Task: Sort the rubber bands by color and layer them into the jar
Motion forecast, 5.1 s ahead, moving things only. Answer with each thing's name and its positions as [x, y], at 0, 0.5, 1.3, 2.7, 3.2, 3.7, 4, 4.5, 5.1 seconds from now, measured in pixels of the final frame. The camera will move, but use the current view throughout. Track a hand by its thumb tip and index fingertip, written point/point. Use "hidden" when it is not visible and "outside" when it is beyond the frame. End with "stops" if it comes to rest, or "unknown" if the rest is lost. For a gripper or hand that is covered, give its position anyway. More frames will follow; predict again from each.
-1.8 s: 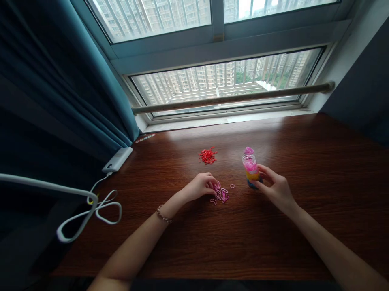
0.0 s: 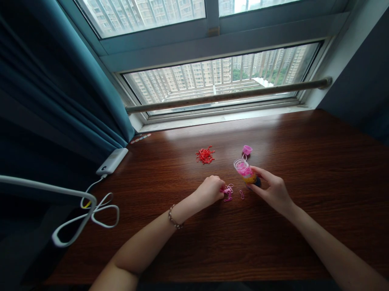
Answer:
clear jar of layered rubber bands: [247, 173] [243, 181] [241, 187] [242, 188] [244, 177] [243, 176] [243, 177] [242, 178] [243, 183]
bunch of pink rubber bands: [226, 192] [218, 184] [227, 182] [232, 186] hidden hidden hidden hidden hidden
bunch of pink rubber bands: hidden [228, 195] [228, 195] [228, 195] [228, 195] [228, 192] [229, 193] [230, 192] [221, 180]
left hand: [223, 193]/[223, 195] [219, 186]/[219, 185] [226, 182]/[228, 183] [235, 200]/[237, 185] [208, 183]/[204, 182] [224, 196]/[228, 190] [230, 201]/[232, 190] [231, 192]/[228, 195] [221, 180]/[223, 181]
right hand: [251, 183]/[250, 169] [251, 186]/[242, 174] [246, 193]/[238, 179] [245, 195]/[239, 180] [249, 187]/[246, 172] [249, 187]/[245, 172] [249, 187]/[245, 172] [247, 188]/[243, 173] [250, 187]/[242, 175]

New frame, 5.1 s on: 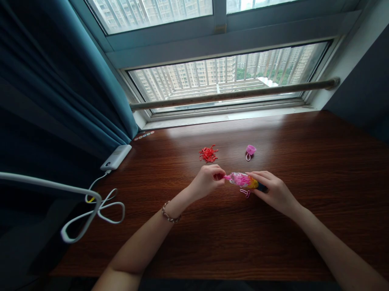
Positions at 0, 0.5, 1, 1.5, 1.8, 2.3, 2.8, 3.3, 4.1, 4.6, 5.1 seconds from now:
clear jar of layered rubber bands: [248, 182] [248, 184] [249, 183] [246, 182] [242, 183] [216, 165] [222, 170] [223, 171] [226, 172] stops
bunch of pink rubber bands: [227, 178] [234, 179] [239, 179] hidden hidden hidden hidden hidden hidden hidden hidden
few pink rubber bands: [246, 192] [246, 192] [246, 192] [246, 192] [245, 191] [244, 190] [240, 188] [237, 189] [238, 166] [236, 167] hidden
left hand: [226, 178]/[227, 180] [232, 180]/[232, 183] [237, 188]/[242, 184] [234, 184]/[234, 174] [244, 194]/[243, 176] [219, 173]/[214, 163] [223, 177]/[220, 167] [224, 178]/[221, 168] [227, 179]/[225, 167] stops
right hand: [255, 187]/[247, 174] [252, 190]/[244, 177] [251, 188]/[246, 175] [250, 192]/[246, 175] [246, 198]/[245, 179] [245, 198]/[247, 193] [242, 192]/[239, 183] [239, 189]/[238, 190] [240, 163]/[240, 161] [242, 167]/[235, 165] [239, 181]/[233, 160]

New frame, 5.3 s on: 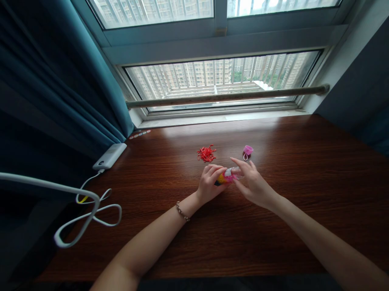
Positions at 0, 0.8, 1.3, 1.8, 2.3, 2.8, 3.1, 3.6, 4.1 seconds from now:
clear jar of layered rubber bands: [226, 176] [228, 174] [268, 151] [266, 153] [264, 151] [263, 155] stops
left hand: [230, 182]/[228, 170] [230, 184]/[228, 171] [234, 189]/[235, 176] [233, 190]/[236, 184] [232, 191]/[235, 187] [232, 191]/[235, 188] [219, 173]/[223, 170] [207, 163]/[200, 152] [200, 156]/[203, 153]
right hand: [236, 179]/[232, 160] [236, 180]/[237, 164] [263, 152]/[269, 147] [263, 152]/[269, 149] [260, 155]/[267, 148] [260, 161]/[266, 152] [270, 164]/[279, 152] [216, 153]/[215, 149] [208, 159]/[205, 161]

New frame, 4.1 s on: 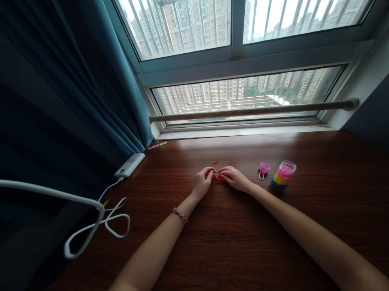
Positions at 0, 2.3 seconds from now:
pile of red rubber bands: [217, 176] [238, 206]
left hand: [213, 172]/[216, 169] [224, 198]/[230, 193]
right hand: [221, 176]/[217, 177] [295, 181]/[325, 165]

